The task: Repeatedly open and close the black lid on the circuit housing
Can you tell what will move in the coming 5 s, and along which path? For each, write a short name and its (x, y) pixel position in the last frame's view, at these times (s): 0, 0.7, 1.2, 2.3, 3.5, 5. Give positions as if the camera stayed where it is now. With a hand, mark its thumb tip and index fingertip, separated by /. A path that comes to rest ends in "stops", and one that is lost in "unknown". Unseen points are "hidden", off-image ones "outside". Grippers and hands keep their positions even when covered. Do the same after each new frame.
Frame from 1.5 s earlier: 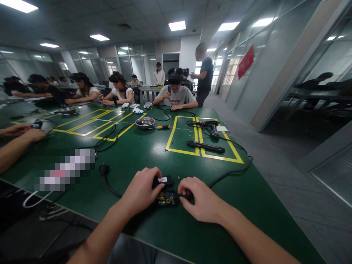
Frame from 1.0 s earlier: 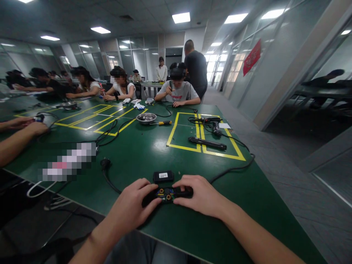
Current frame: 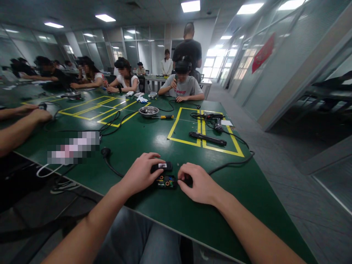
black lid with white label: (163, 166) (167, 179) (169, 180) (161, 166) (168, 179) (161, 165)
left hand: (160, 169)/(165, 165) (161, 185)/(169, 180) (158, 185)/(169, 179) (154, 187)/(157, 178) (159, 182)/(170, 180) (159, 185)/(161, 176)
right hand: (180, 183)/(181, 183) (181, 185)/(182, 184) (182, 185)/(182, 184) (172, 189)/(171, 180) (181, 185)/(182, 184) (173, 187)/(174, 179)

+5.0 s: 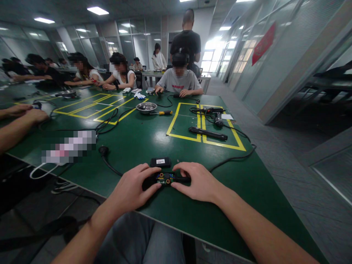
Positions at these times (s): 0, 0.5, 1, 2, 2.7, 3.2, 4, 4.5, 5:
black lid with white label: (161, 162) (161, 162) (162, 167) (166, 171) (170, 177) stops
left hand: (158, 182)/(161, 173) (151, 173)/(156, 177) (158, 164)/(164, 160) (160, 176)/(169, 169) (164, 182)/(171, 178) (163, 183)/(171, 175) stops
right hand: (173, 184)/(174, 176) (179, 176)/(179, 178) (182, 177)/(180, 177) (183, 176)/(179, 175) (177, 180)/(173, 175) (180, 180)/(174, 176) (173, 185)/(172, 176) stops

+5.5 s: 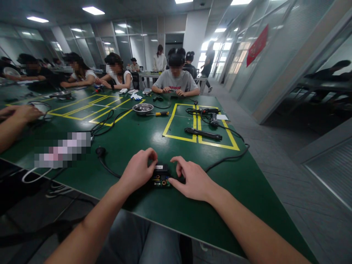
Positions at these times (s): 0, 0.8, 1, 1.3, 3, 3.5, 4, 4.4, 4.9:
black lid with white label: (159, 168) (158, 167) (158, 167) (158, 167) (164, 176) (161, 175) (162, 177) (158, 167) (159, 164)
left hand: (155, 162)/(157, 163) (154, 185)/(153, 180) (152, 181)/(152, 177) (144, 176)/(146, 181) (159, 182)/(168, 177) (156, 181)/(165, 172) (154, 182)/(161, 168) (153, 174)/(157, 171) (151, 184)/(153, 177)
right hand: (170, 181)/(169, 166) (169, 186)/(168, 176) (170, 184)/(170, 175) (175, 176)/(179, 179) unknown

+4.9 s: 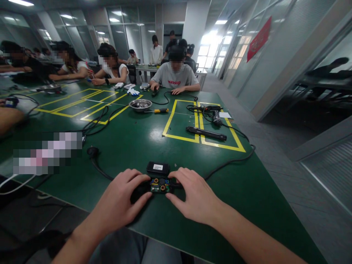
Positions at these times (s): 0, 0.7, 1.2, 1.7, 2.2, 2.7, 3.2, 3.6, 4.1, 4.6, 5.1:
black lid with white label: (158, 168) (158, 168) (157, 169) (164, 184) (157, 165) (158, 168) (158, 168) (159, 171) (162, 183) (164, 184) (156, 169)
left hand: (150, 191)/(152, 182) (145, 183)/(142, 191) (154, 172)/(160, 167) (156, 190)/(167, 183) (154, 169)/(156, 163) (153, 193)/(157, 183) (146, 178)/(149, 181) (154, 177)/(162, 169) (155, 190)/(165, 182) (156, 190)/(165, 185) (149, 172)/(154, 169)
right hand: (169, 195)/(167, 181) (176, 179)/(175, 186) (176, 179)/(177, 188) (176, 178)/(177, 188) (175, 179)/(176, 186) (167, 194)/(166, 182) (175, 180)/(175, 183) (177, 179)/(178, 187) (176, 179)/(177, 186) (177, 180)/(177, 184) (171, 185)/(173, 183)

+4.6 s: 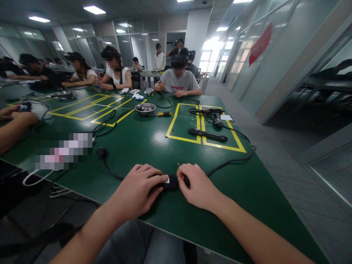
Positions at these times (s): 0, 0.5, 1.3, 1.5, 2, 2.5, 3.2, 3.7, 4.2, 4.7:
black lid with white label: (167, 180) (160, 167) (160, 167) (160, 167) (165, 181) (161, 166) (160, 169) (161, 169) (161, 167) (165, 181)
left hand: (160, 187)/(169, 182) (153, 170)/(158, 167) (148, 178)/(151, 185) (154, 170)/(162, 168) (160, 187)/(172, 183) (157, 168)/(161, 165) (150, 187)/(153, 181) (155, 170)/(160, 166) (154, 174)/(161, 166) (157, 184)/(165, 181)
right hand: (180, 178)/(180, 182) (174, 183)/(176, 181) (177, 179)/(176, 182) (179, 179)/(178, 181) (178, 177)/(180, 185) (174, 182)/(174, 180) (171, 189)/(170, 178) (177, 180)/(180, 185) stops

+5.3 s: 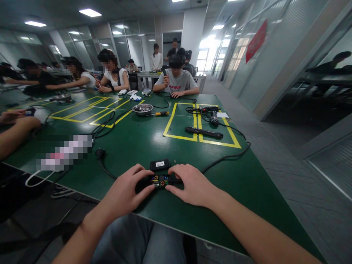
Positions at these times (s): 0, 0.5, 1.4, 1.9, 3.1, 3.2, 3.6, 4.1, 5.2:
black lid with white label: (160, 165) (160, 165) (163, 180) (161, 167) (161, 178) (163, 179) (159, 165) (160, 166) (162, 178)
left hand: (152, 183)/(155, 176) (146, 180)/(145, 187) (158, 187)/(167, 179) (157, 171)/(158, 172) (156, 181)/(165, 174) (157, 186)/(167, 180) (155, 169)/(160, 164) (154, 188)/(157, 179) (159, 181)/(166, 173)
right hand: (166, 188)/(168, 178) (173, 177)/(174, 180) (176, 176)/(177, 182) (169, 186)/(167, 177) (176, 174)/(175, 178) (176, 175)/(175, 179) (174, 175)/(174, 178) (169, 187)/(167, 178) (177, 173)/(177, 178)

